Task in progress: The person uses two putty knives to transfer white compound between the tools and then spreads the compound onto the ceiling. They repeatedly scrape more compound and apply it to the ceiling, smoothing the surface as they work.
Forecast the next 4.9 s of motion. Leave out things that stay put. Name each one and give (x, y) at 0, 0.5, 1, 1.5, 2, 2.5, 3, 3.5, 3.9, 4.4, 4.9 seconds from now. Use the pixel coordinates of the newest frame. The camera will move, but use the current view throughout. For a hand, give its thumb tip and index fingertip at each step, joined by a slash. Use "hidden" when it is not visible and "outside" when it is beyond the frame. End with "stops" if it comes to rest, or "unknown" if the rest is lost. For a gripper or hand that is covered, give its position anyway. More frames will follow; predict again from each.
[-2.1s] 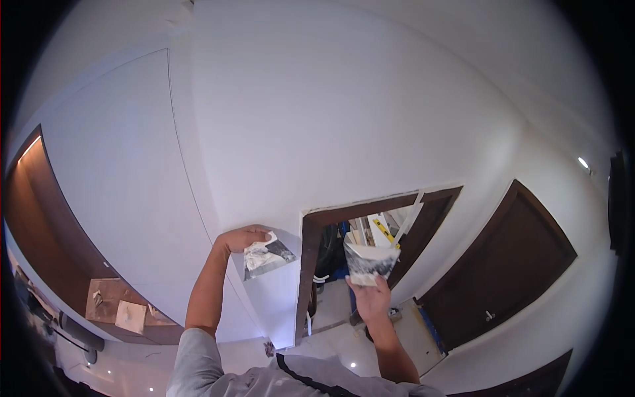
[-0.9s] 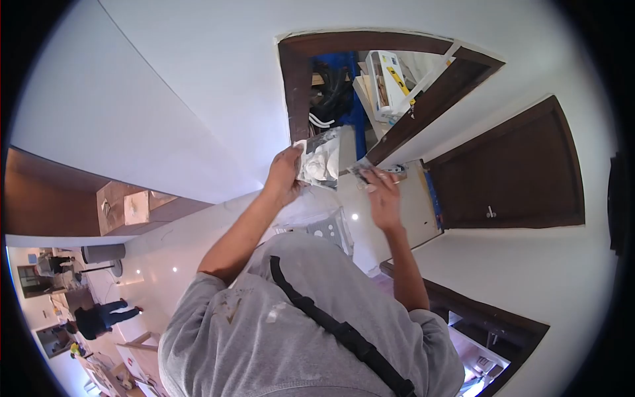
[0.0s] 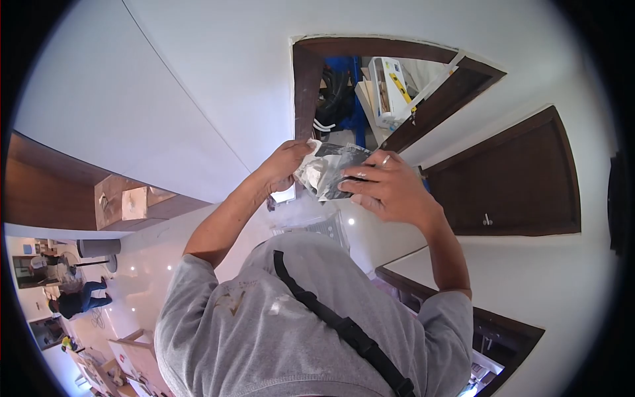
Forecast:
metal putty knife with white grip: (315, 169) (253, 105) (247, 91) (248, 92) (249, 91) (249, 91) (249, 91) (241, 101) (249, 94) stops
metal putty knife with white grip: (346, 171) (395, 120) hidden hidden hidden hidden hidden hidden hidden hidden hidden
left hand: (312, 144)/(322, 148) (247, 77)/(260, 82) (247, 67)/(258, 69) (249, 65)/(260, 71) (249, 65)/(259, 71) (250, 66)/(260, 73) (249, 66)/(259, 75) (243, 76)/(253, 71) (250, 66)/(259, 75) stops
right hand: (359, 198)/(349, 187) (429, 125)/(405, 107) unknown

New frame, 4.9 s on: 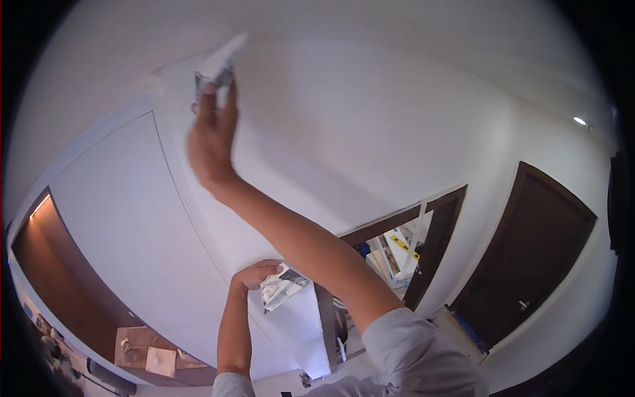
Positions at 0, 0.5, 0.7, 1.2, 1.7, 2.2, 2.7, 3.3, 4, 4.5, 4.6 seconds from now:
metal putty knife with white grip: (217, 69) (479, 99) (502, 87) (567, 115) hidden hidden hidden hidden hidden hidden (568, 75)
right hand: (212, 85)/(229, 63) (474, 101)/(488, 99) (499, 88)/(511, 84) (566, 117)/(571, 114) unknown

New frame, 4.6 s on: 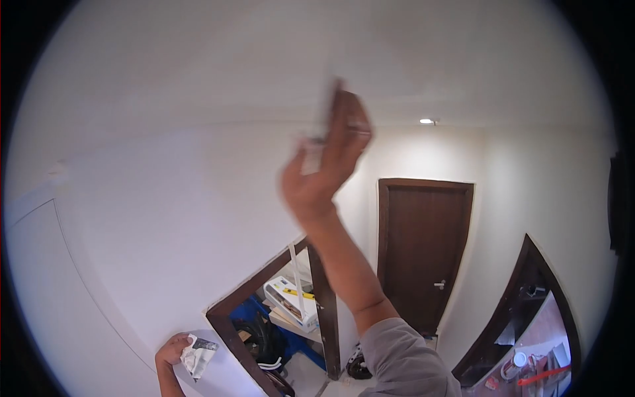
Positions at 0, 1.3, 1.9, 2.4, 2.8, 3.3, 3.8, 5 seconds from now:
metal putty knife with white grip: (198, 355) (199, 356) (213, 356) (321, 356) (319, 360) (315, 367) (316, 357) (254, 309)
metal putty knife with white grip: (327, 117) (261, 194) (367, 350) (346, 349) (336, 352) (326, 359) (332, 355) (530, 162)
left hand: (190, 341)/(196, 342) (190, 341)/(196, 342) (204, 341)/(211, 341) (302, 355)/(309, 353) (302, 357)/(309, 354) (310, 355)/(317, 356) (302, 348)/(309, 348) (239, 304)/(246, 308)
right hand: (296, 129)/(343, 90) (260, 214)/(263, 176) (388, 346)/(372, 342) (361, 357)/(349, 344) (341, 363)/(334, 355) (345, 369)/(331, 365) (347, 356)/(337, 355) (479, 173)/(564, 116)

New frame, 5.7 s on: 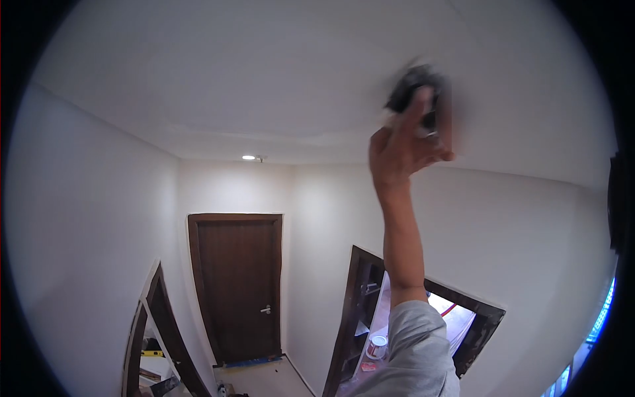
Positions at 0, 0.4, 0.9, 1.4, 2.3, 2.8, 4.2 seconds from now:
metal putty knife with white grip: (162, 387) (162, 389) (164, 396) outside (168, 390) hidden outside
metal putty knife with white grip: (415, 94) (524, 160) (377, 105) (314, 139) (479, 185) hidden (317, 143)
left hand: (145, 394)/(149, 395) (148, 395)/(148, 395) (142, 395)/(148, 396) outside (148, 392)/(150, 396) unknown
right hand: (416, 129)/(427, 91) (491, 154)/(532, 140) (376, 125)/(381, 105) (308, 143)/(303, 138) (446, 180)/(472, 168) unknown

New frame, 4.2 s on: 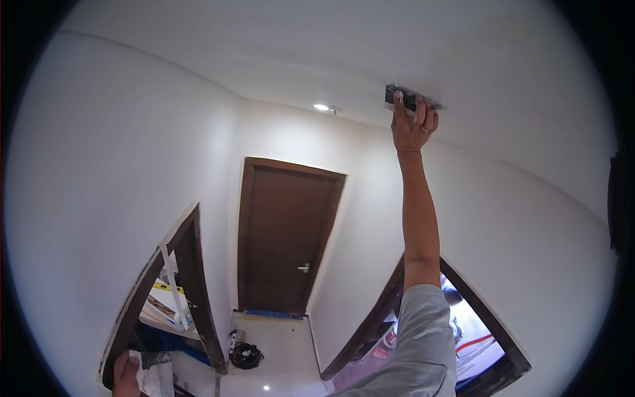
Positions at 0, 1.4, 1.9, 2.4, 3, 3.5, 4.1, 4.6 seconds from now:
metal putty knife with white grip: (155, 373) (265, 369) (258, 375) (249, 387) (235, 374) (240, 387) (247, 393) (216, 372)
metal putty knife with white grip: (411, 100) (300, 361) (292, 362) (266, 386) (277, 372) (272, 373) (265, 381) (272, 356)
left hand: (133, 361)/(131, 351) (246, 371)/(251, 365) (239, 373)/(245, 368) (241, 371)/(239, 377) (221, 368)/(224, 366) (223, 385)/(228, 380) (233, 378)/(240, 376) (194, 364)/(198, 359)
right hand: (398, 101)/(396, 95) (316, 363)/(296, 351) (299, 366)/(289, 360) (268, 376)/(261, 379) (290, 370)/(272, 366) (283, 380)/(272, 375) (288, 385)/(274, 385) (290, 341)/(268, 342)

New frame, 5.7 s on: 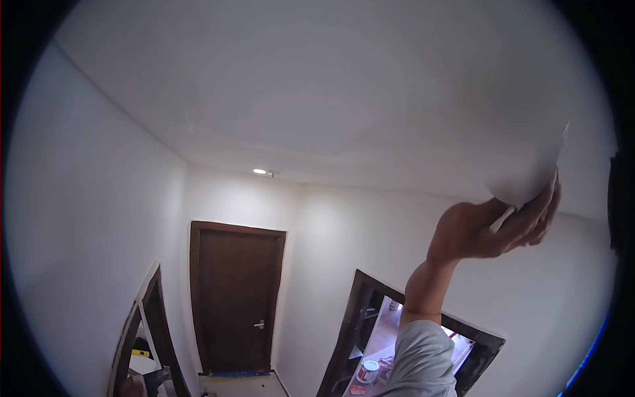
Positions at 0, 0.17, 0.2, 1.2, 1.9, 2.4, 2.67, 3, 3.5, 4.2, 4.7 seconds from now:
metal putty knife with white grip: (155, 382) (155, 381) (154, 381) (163, 391) (163, 396) (164, 395) (163, 393) (164, 394) outside outside (164, 391)
metal putty knife with white grip: (536, 184) (563, 133) (561, 128) (464, 73) (303, 151) (287, 194) (495, 176) (480, 113) (320, 151) (293, 194) (520, 181)
left hand: (138, 382)/(146, 383) (138, 385)/(144, 384) (138, 385)/(144, 384) (140, 385)/(140, 382) (143, 395)/(139, 389) (139, 389)/(140, 386) (141, 384)/(144, 382) (142, 390)/(137, 384) (142, 391)/(137, 385) (143, 391)/(139, 386) (140, 384)/(141, 381)
right hand: (520, 190)/(546, 168) (534, 149)/(565, 136) (530, 141)/(561, 124) (439, 114)/(458, 77) (298, 156)/(291, 149) (294, 204)/(283, 190) (475, 176)/(509, 155) (454, 133)/(478, 107) (316, 157)/(308, 148) (298, 206)/(289, 190) (488, 169)/(525, 156)

